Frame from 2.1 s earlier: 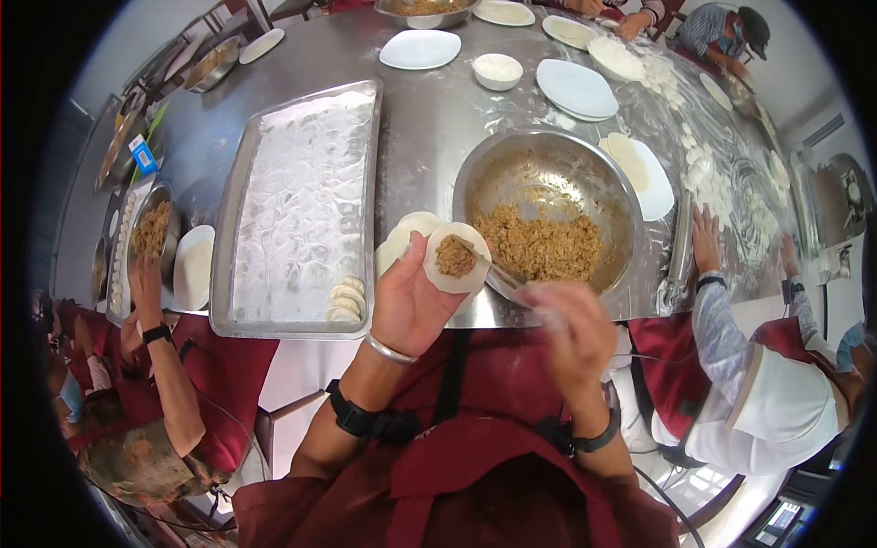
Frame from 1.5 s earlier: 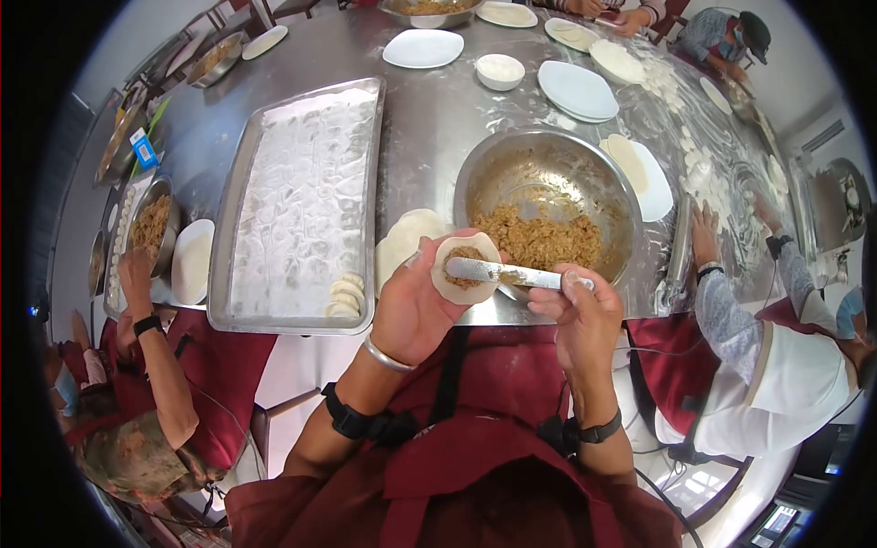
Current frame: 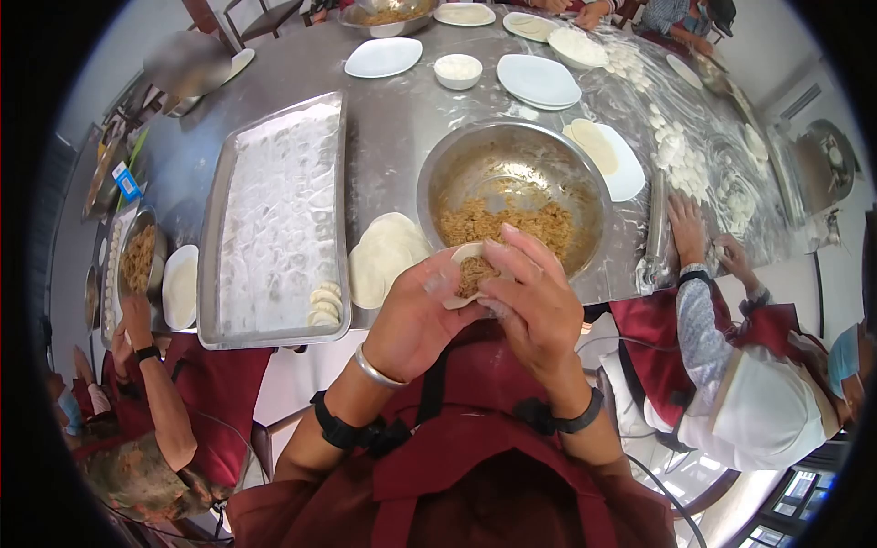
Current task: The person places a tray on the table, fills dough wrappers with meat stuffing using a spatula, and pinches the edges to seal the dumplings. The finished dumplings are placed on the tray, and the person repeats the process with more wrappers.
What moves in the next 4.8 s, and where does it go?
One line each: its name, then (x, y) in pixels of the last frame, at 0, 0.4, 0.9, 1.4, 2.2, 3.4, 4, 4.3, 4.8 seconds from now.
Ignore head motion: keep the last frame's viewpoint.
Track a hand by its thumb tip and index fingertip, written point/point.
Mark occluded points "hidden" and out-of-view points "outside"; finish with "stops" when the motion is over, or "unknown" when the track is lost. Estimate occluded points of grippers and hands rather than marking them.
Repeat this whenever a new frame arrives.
round dumpling wrapper with meat filling: (470, 273) (469, 280) (436, 281) (426, 281) (441, 281) (418, 263) (426, 68) (409, 93) (429, 94)
left hand: (445, 261)/(484, 245) (480, 290)/(487, 259) (430, 289)/(435, 261) (425, 293)/(420, 259) (439, 289)/(433, 257) (413, 274)/(413, 242) (424, 69)/(428, 62) (405, 93)/(409, 86) (422, 94)/(426, 87)
right hand: (488, 300)/(489, 283) (489, 280)/(490, 260) (630, 256)/(633, 239) (641, 229)/(646, 213) (630, 221)/(632, 207) (612, 198)/(620, 173) (616, 95)/(615, 84) (632, 157)/(628, 148) (668, 115)/(667, 102)

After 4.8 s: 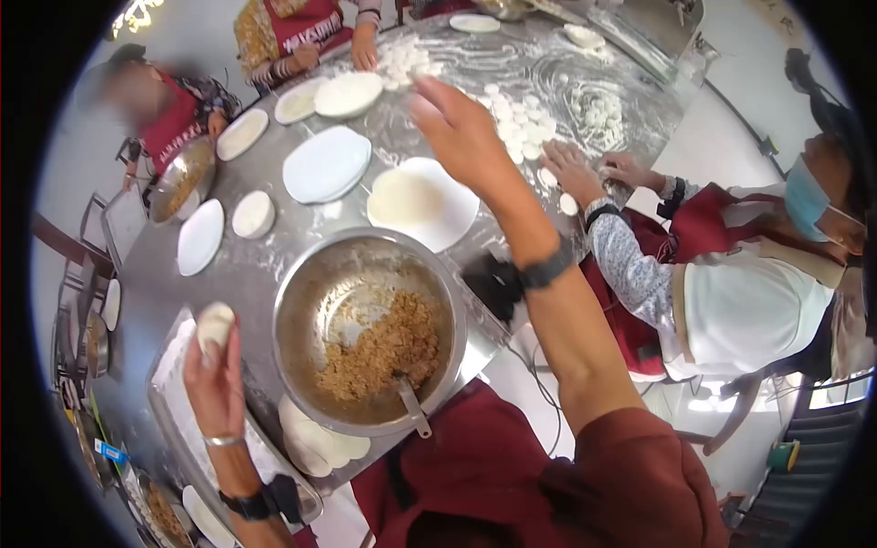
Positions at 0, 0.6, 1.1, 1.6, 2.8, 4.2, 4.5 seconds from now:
round dumpling wrapper with meat filling: (215, 326) (327, 445) (340, 457) (346, 453) (335, 471) (355, 474) (352, 472)
flat metal spatula: (411, 404) (411, 404) (411, 404) (411, 404) (411, 404) (420, 440) (415, 437)
left hand: (208, 340)/(212, 313) (327, 467)/(306, 424) (342, 482)/(319, 434) (345, 488)/(321, 438) (330, 486)/(325, 448) (351, 495)/(346, 449) (353, 495)/(343, 446)
right hand: (421, 146)/(419, 122) (420, 390)/(406, 363) (385, 439)/(372, 406) (375, 453)/(361, 424) (450, 413)/(426, 395) (457, 447)/(448, 431) (449, 442)/(436, 428)

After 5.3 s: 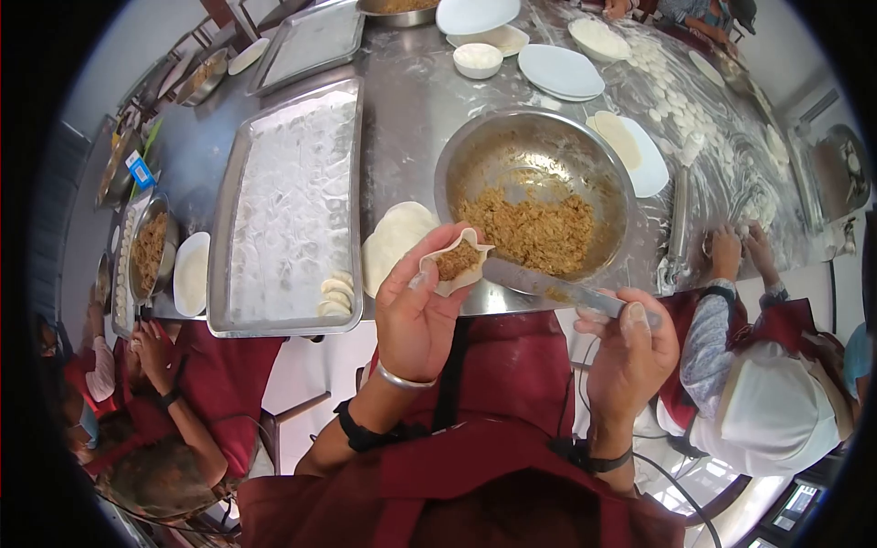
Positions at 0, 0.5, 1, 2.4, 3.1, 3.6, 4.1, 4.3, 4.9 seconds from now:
round dumpling wrapper with meat filling: (456, 262) (455, 262) (471, 267) (501, 282) (497, 293) (487, 305) (482, 305) (487, 310) (482, 299)
flat metal spatula: (565, 290) (553, 283) (544, 281) hidden (586, 280) stops
left hand: (431, 261)/(451, 226) (430, 271)/(446, 224) (447, 271)/(466, 232) (507, 301)/(505, 254) (495, 307)/(499, 265) (481, 321)/(492, 272) (468, 317)/(496, 257) (490, 322)/(504, 252) (490, 321)/(494, 263)
right hand: (635, 308)/(623, 289) (616, 294)/(603, 277) (601, 293)/(588, 277) (518, 302)/(532, 276) (509, 307)/(523, 287) (494, 319)/(506, 289) stops

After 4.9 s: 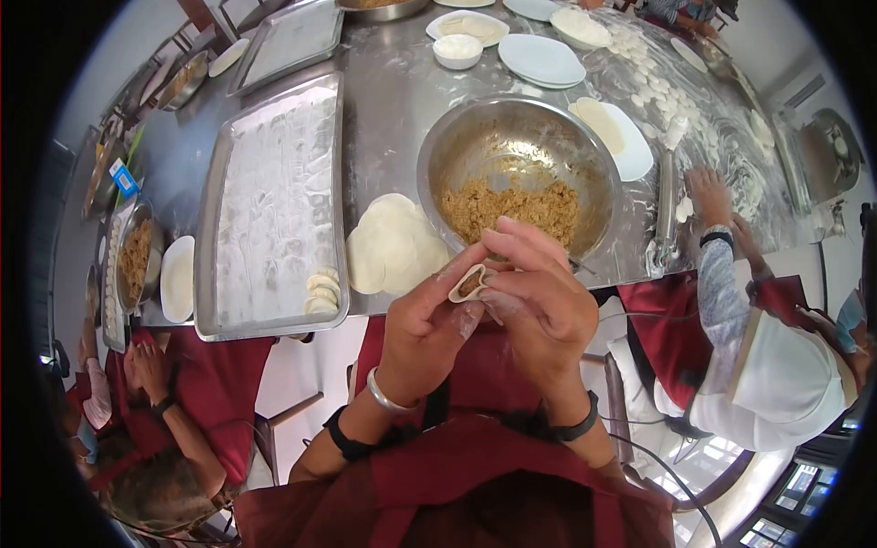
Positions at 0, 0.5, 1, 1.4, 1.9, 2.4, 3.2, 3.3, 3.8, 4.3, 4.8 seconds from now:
round dumpling wrapper with meat filling: (470, 285) (468, 295) (470, 300) (455, 297) (461, 281) (444, 254) (432, 255) (432, 254) (432, 258) (417, 252) (417, 251)
flat metal spatula: (581, 264) (581, 264) (581, 264) (581, 264) (544, 258) (587, 269) (519, 299) (515, 299) (519, 294) (520, 292) (505, 288)
left hand: (479, 307)/(480, 247) (468, 313)/(470, 252) (463, 320)/(475, 249) (452, 305)/(467, 260) (459, 286)/(460, 240) (434, 265)/(431, 209) (418, 268)/(414, 215) (418, 267)/(414, 214) (424, 270)/(413, 220) (403, 267)/(389, 214) (398, 273)/(393, 210)
right hand: (484, 300)/(490, 276) (467, 306)/(475, 277) (467, 315)/(478, 280) (633, 288)/(646, 258) (542, 261)/(541, 249) (672, 299)/(653, 278) (579, 324)/(571, 302) (574, 323)/(567, 301) (572, 313)/(563, 294) (598, 315)/(569, 291) (578, 309)/(553, 286)

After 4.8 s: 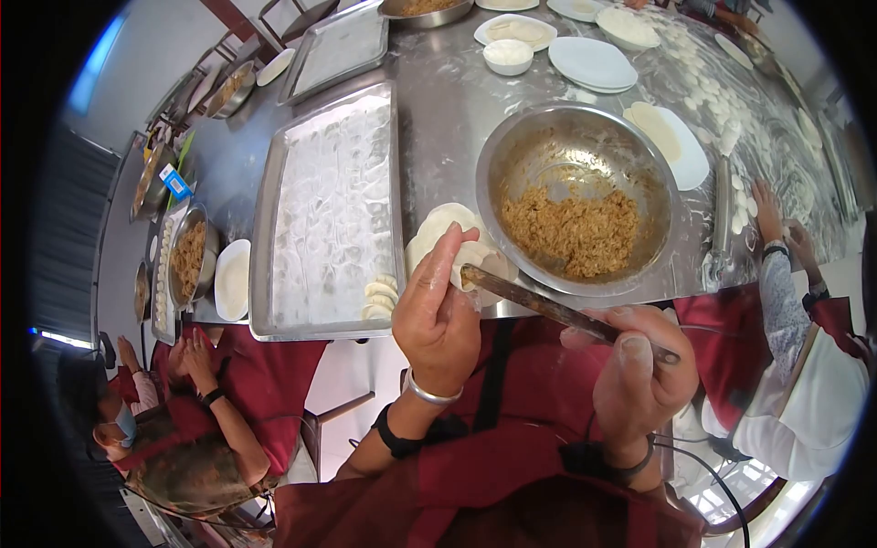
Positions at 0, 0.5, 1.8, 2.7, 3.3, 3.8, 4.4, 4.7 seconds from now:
round dumpling wrapper with meat filling: (476, 267) (483, 257) (539, 314) (530, 321) (527, 358) (522, 317) (523, 318) (531, 310)
flat metal spatula: (562, 314) (549, 280) hidden (627, 279) stops
left hand: (456, 288)/(452, 226) (458, 277)/(450, 209) (530, 323)/(544, 270) (522, 324)/(532, 269) (522, 344)/(537, 297) (522, 330)/(524, 285) (496, 307)/(532, 276) (493, 308)/(531, 262)
right hand: (632, 336)/(609, 310) (621, 289)/(600, 273) (539, 313)/(546, 287) (532, 316)/(534, 301) (512, 356)/(514, 332) (505, 331)/(508, 287) (507, 334)/(513, 271) (528, 320)/(544, 283)

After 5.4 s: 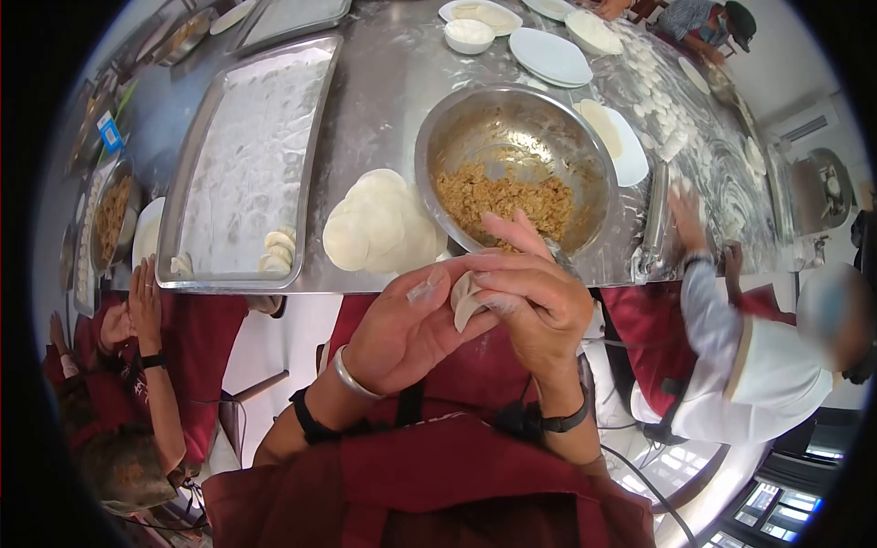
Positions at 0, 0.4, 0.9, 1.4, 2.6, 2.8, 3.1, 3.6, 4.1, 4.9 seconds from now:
round dumpling wrapper with meat filling: (469, 299) (455, 324) (469, 283) (466, 300) (435, 293) (350, 213) hidden outside (476, 17) (501, 9)
left hand: (434, 271)/(492, 255) (431, 262)/(493, 279) (468, 306)/(481, 254) (458, 306)/(469, 262) (428, 286)/(450, 250) (339, 200)/(360, 164) unknown
right hand: (475, 307)/(475, 276) (462, 339)/(459, 307) (473, 282)/(476, 267) (466, 291)/(466, 276) (631, 261)/(637, 223) (662, 248)/(659, 234) (625, 254)/(626, 244) (616, 237)/(620, 226) (622, 235)/(624, 222) (625, 235)/(628, 222)

